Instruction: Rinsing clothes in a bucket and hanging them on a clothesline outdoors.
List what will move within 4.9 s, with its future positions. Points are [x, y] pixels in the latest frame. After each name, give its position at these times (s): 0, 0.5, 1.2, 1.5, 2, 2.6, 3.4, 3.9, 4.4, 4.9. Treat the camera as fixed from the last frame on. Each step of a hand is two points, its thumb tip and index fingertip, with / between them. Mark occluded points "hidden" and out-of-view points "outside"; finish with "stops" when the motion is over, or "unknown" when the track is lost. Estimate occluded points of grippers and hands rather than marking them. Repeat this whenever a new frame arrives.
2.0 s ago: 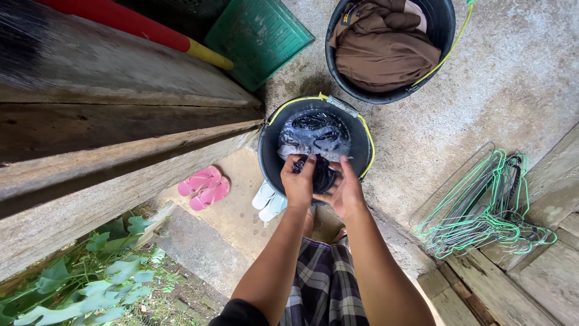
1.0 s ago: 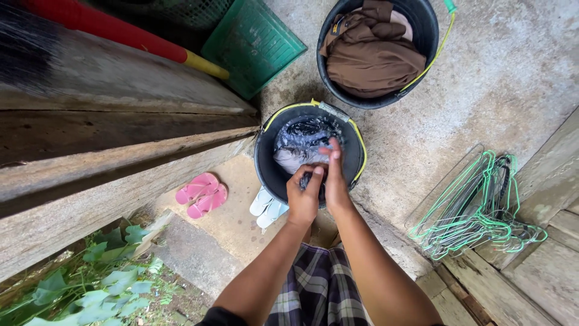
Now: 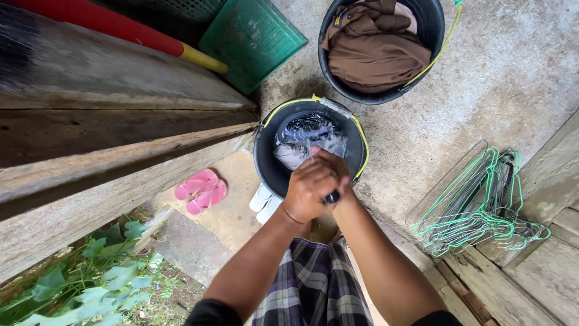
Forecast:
dark navy underwear: [331, 196] [305, 161] [321, 200] [330, 223] [301, 162] [335, 255] [296, 169] [316, 182] [338, 208] outside
left hand: [349, 192]/[339, 195] [311, 146]/[307, 158] [344, 249]/[334, 244] [352, 214]/[341, 218] [294, 147]/[296, 158] [338, 231]/[337, 226] [316, 149]/[310, 166] [280, 145]/[298, 159] [290, 165]/[315, 171] outside/[318, 314]
right hand: [324, 155]/[330, 166] [322, 150]/[313, 156] [299, 188]/[322, 199] [315, 163]/[321, 185] [314, 145]/[312, 147] [318, 156]/[275, 178] [328, 149]/[318, 165] [330, 164]/[326, 167] [370, 222]/[357, 190] outside

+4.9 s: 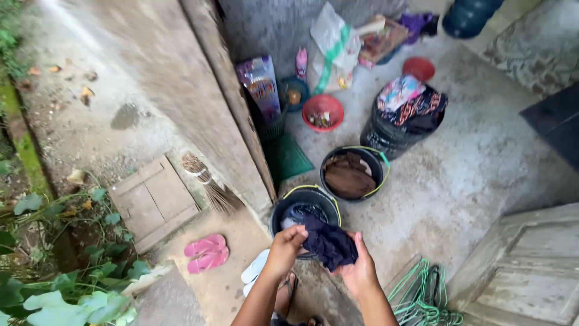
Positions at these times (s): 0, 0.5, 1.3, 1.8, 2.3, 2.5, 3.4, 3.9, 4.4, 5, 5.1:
dark navy underwear: [329, 243] [339, 287] [301, 302] outside outside outside outside outside outside outside outside
left hand: [304, 229]/[310, 226] [310, 271]/[319, 263] [266, 281]/[273, 269] outside/[142, 307] outside outside outside outside outside outside outside
right hand: [360, 232]/[338, 231] [375, 269]/[345, 265] [325, 299]/[326, 291] [247, 305]/[244, 295] outside outside outside outside outside outside/[101, 312] [134, 324]/[128, 305]

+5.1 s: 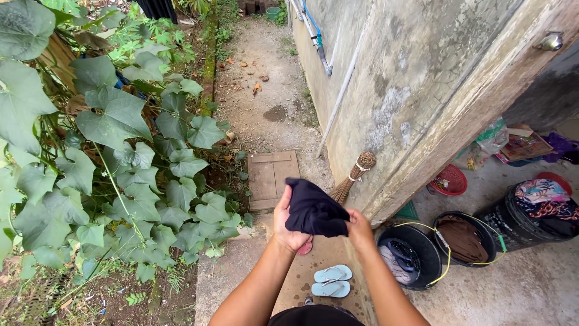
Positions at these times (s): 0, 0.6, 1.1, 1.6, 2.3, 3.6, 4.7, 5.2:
dark navy underwear: [315, 210] [314, 228] [301, 228] [303, 232] [302, 215] [378, 222] [314, 236] [279, 258]
left hand: [289, 190]/[315, 190] [272, 207]/[277, 202] [242, 216]/[241, 218] [234, 200]/[235, 181] [226, 186]/[234, 176] [382, 189]/[378, 172] [255, 239]/[248, 238] [196, 303]/[198, 300]
right hand: [339, 221]/[337, 210] [345, 208]/[321, 202] [352, 235]/[349, 224] [353, 249]/[354, 241] [360, 215]/[374, 217] [377, 200]/[376, 176] [357, 197]/[355, 193] [315, 194]/[308, 187]

